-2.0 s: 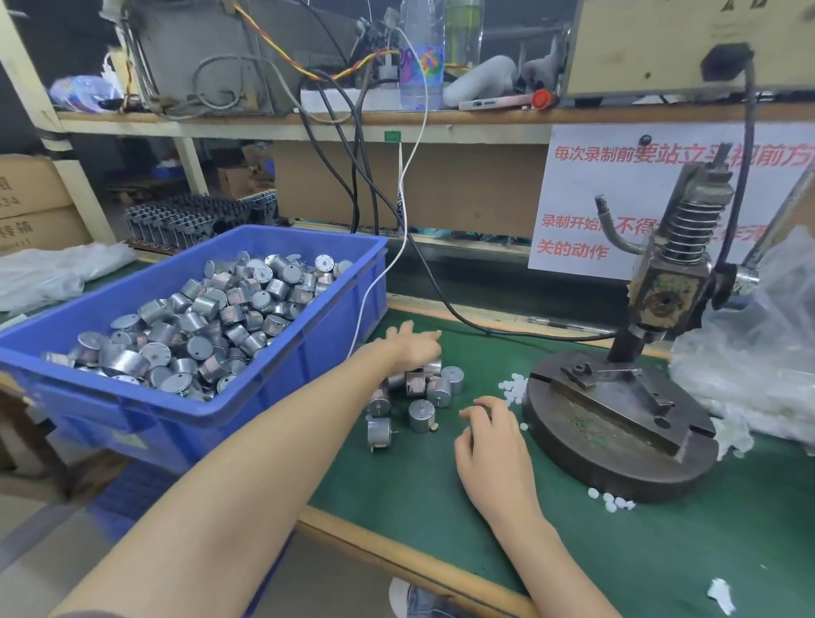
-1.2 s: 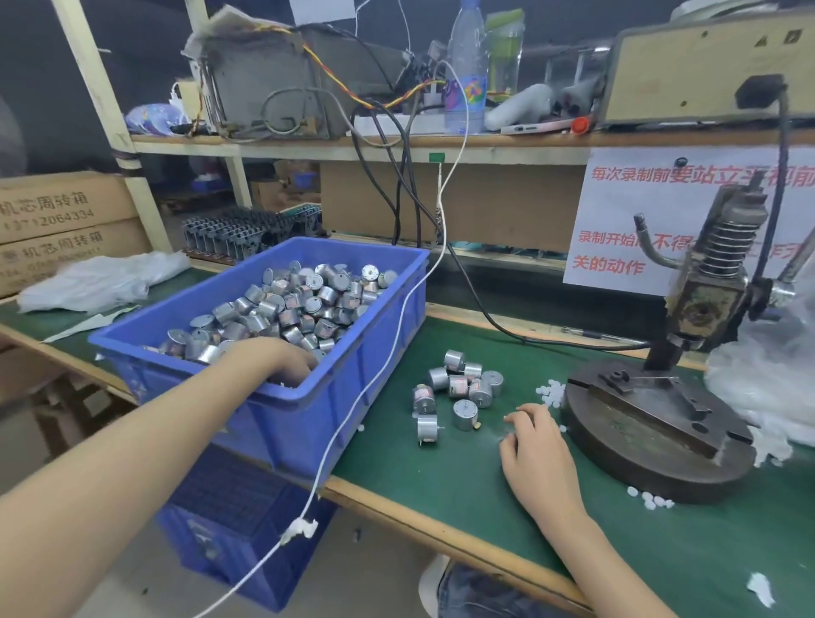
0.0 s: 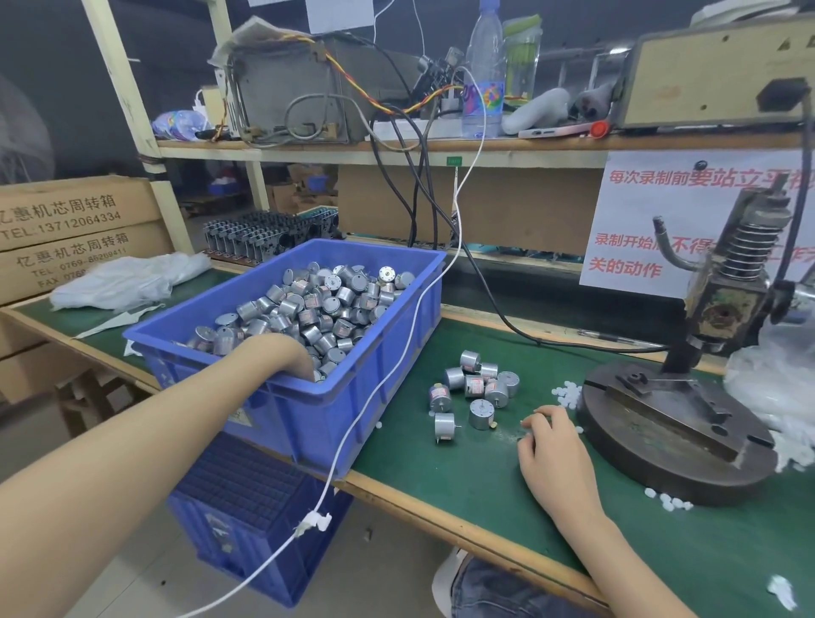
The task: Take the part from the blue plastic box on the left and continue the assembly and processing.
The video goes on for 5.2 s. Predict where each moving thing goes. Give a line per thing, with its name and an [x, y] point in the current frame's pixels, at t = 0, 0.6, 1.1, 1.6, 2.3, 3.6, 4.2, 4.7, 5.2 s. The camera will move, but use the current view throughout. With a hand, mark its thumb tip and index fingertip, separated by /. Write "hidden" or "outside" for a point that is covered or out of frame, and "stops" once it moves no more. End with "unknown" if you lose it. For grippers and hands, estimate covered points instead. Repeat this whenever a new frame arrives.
silver cylindrical motor: [444, 427] [444, 427] [444, 427] [444, 427] [444, 427] [444, 427] [464, 430] [591, 450] [626, 457]
handful of silver motors: hidden hidden hidden hidden [479, 294] [510, 367] stops
left hand: [299, 382]/[291, 386] [303, 380]/[290, 383] [306, 385]/[286, 382] [310, 374]/[302, 375] [478, 304]/[482, 303] [525, 346]/[521, 340] [470, 429]/[467, 413] [597, 453]/[580, 442] [570, 432]/[579, 426]
right hand: [531, 435]/[528, 430] [533, 435]/[532, 434] [532, 433]/[529, 432] [533, 434]/[530, 432] [529, 429]/[526, 426] [529, 422]/[523, 418] [546, 442]/[534, 427] [608, 444]/[593, 429] [634, 449]/[628, 433]

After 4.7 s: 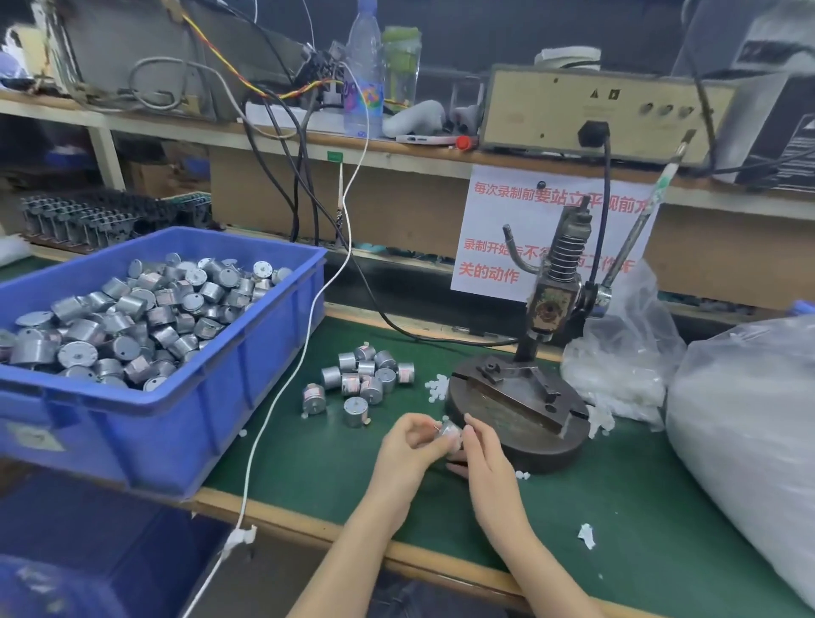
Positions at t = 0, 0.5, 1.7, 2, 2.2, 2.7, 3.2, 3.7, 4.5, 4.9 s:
silver cylindrical motor: [450, 436] [476, 438] [445, 448] [420, 448] [421, 448] hidden hidden hidden [475, 399] [521, 378]
left hand: [455, 438]/[441, 429] [436, 421]/[443, 415] [413, 451]/[418, 448] [388, 445]/[407, 444] [385, 446]/[407, 445] [383, 444]/[404, 444] [381, 437]/[404, 438] [379, 437]/[398, 440] [382, 442]/[403, 450] [371, 437]/[393, 441]
right hand: [465, 429]/[454, 416] [484, 431]/[479, 417] [449, 429]/[438, 417] [422, 433]/[421, 406] [422, 431]/[421, 405] [404, 438]/[407, 401] [397, 444]/[402, 405] [405, 438]/[407, 403] [466, 406]/[474, 384] [512, 381]/[531, 372]

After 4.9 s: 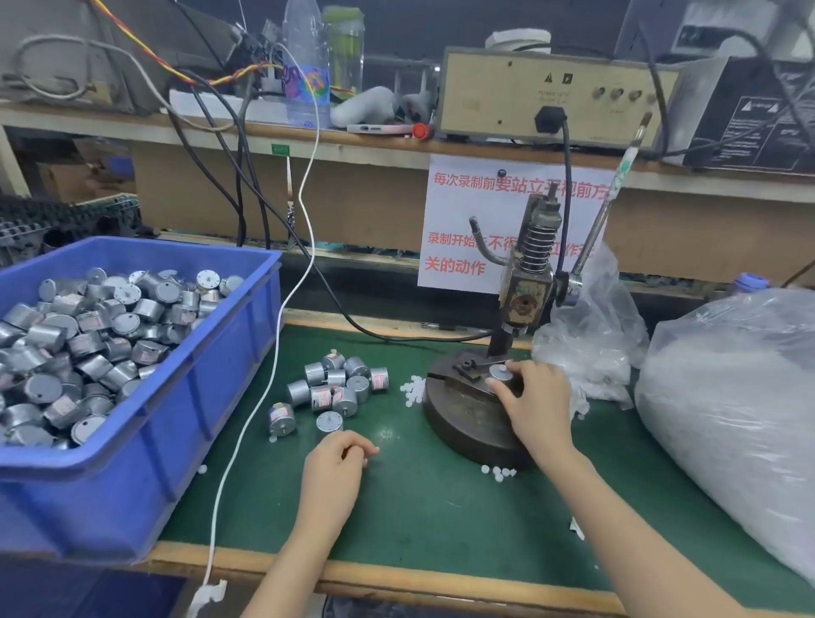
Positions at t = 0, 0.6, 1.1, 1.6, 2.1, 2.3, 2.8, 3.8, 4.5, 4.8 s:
silver cylindrical motor: [500, 375] [501, 374] [501, 374] [501, 374] [501, 374] [501, 374] [501, 374] [547, 459] [564, 468] [571, 471]
metal press lever: [613, 192] [613, 192] [629, 192] [651, 254] [651, 253] [650, 248] [613, 192] stops
left hand: [350, 454]/[375, 457] [352, 454]/[378, 459] [353, 454]/[378, 460] [353, 455]/[378, 461] [357, 457]/[382, 466] [354, 456]/[381, 463] [354, 455]/[380, 462] [354, 452]/[378, 463] [338, 447]/[322, 403] [340, 439]/[332, 416]
right hand: [490, 377]/[508, 365] [563, 336]/[587, 309] [586, 230]/[590, 214] [600, 249]/[600, 270] [613, 245]/[590, 276] [605, 248]/[587, 265] [534, 356]/[526, 358] [528, 461]/[536, 441] [519, 458]/[517, 431] [427, 456]/[419, 428]

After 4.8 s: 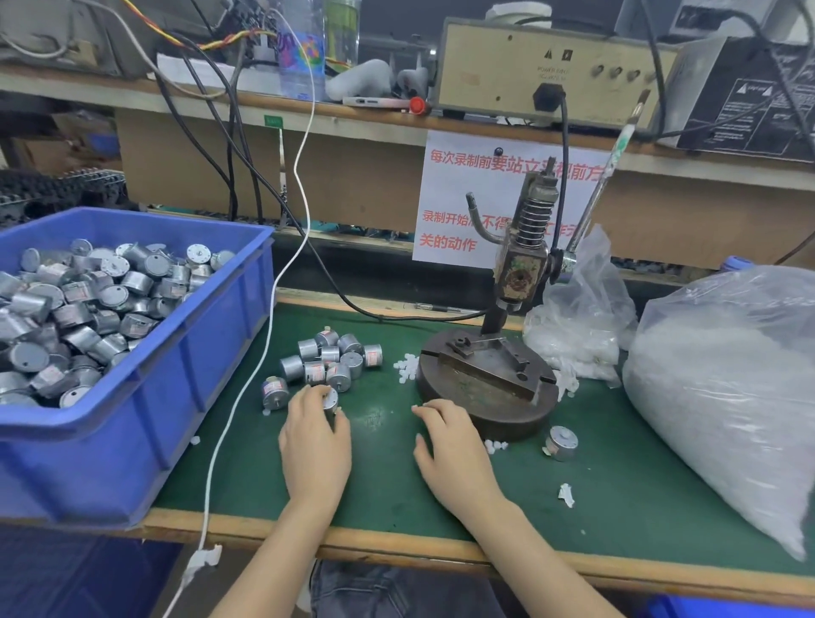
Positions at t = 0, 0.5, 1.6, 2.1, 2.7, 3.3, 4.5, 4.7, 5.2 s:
silver cylindrical motor: [327, 399] [332, 413] [337, 416] [339, 416] [361, 414] [403, 409] [392, 415] stops
small white plastic gear: hidden hidden hidden [463, 441] [388, 431] stops
left hand: [334, 411]/[326, 390] [343, 417]/[327, 398] [348, 412]/[337, 397] [349, 412]/[340, 397] [367, 406]/[362, 399] [391, 427]/[402, 380] [339, 430]/[364, 420] stops
right hand: [421, 428]/[413, 402] [430, 434]/[423, 423] [489, 452]/[479, 440] [468, 440]/[464, 440] [395, 419]/[390, 416] [387, 418]/[402, 401] [394, 401]/[393, 376] [393, 402]/[394, 376] [380, 406]/[389, 370]

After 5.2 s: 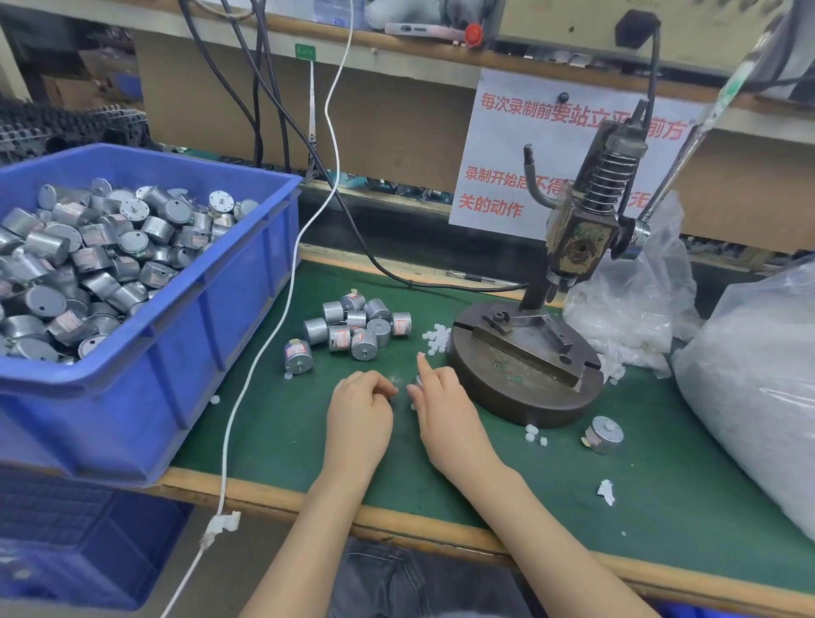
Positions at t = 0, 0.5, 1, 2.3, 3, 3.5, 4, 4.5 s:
silver cylindrical motor: [418, 389] [431, 390] [445, 391] [484, 355] [544, 324] stops
metal press lever: [712, 119] [712, 119] [712, 119] [712, 119] [712, 119] [710, 121] [748, 195] [709, 121]
small white plastic gear: [413, 406] [419, 400] [426, 394] hidden hidden hidden hidden hidden
left hand: [364, 398]/[390, 391] [365, 401]/[389, 392] [443, 414]/[432, 372] [361, 380]/[382, 378] [375, 388]/[394, 390] [378, 391]/[399, 392] stops
right hand: [408, 380]/[419, 341] [399, 385]/[409, 342] [435, 365]/[429, 381] [460, 357]/[479, 338] [517, 322]/[544, 309] [617, 248]/[622, 211] [680, 209]/[704, 209] [536, 343]/[535, 324]

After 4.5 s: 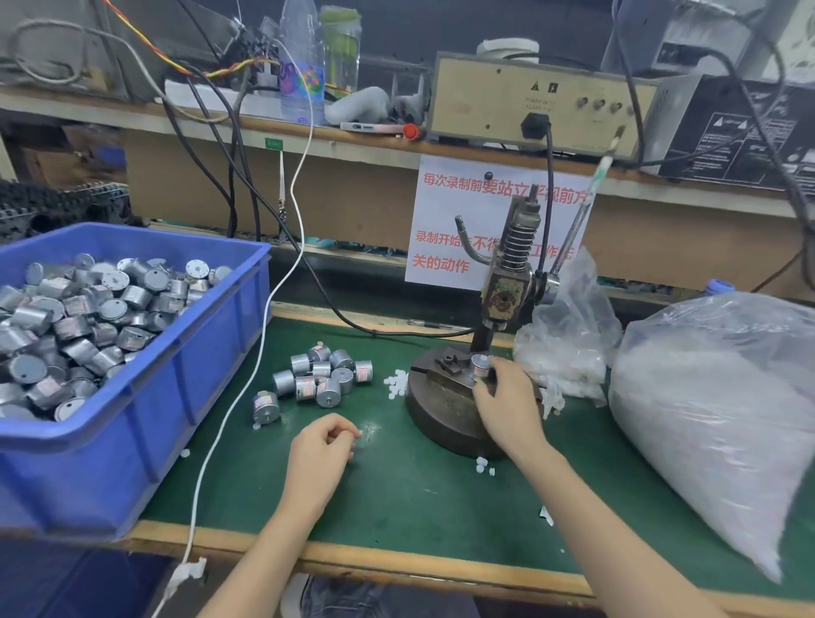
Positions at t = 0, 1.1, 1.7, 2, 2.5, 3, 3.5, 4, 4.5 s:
silver cylindrical motor: [481, 367] [573, 425] [562, 444] stops
silver cylindrical motor: [329, 394] [329, 394] [329, 394] [329, 394] [329, 394] [329, 394] [328, 400] [378, 410] [364, 424]
small white plastic gear: hidden hidden [481, 463] [480, 463] [349, 423] [355, 440] stops
left hand: [342, 437]/[359, 439] [341, 438]/[360, 440] [344, 439]/[361, 440] [343, 439]/[362, 441] [319, 427]/[335, 422] stops
right hand: [480, 381]/[480, 364] [555, 423]/[564, 411] [481, 442]/[487, 445] [483, 451]/[482, 449] [358, 421]/[348, 410] [356, 379]/[349, 357] [319, 397]/[329, 390] [369, 400]/[371, 381] [358, 415]/[358, 385]

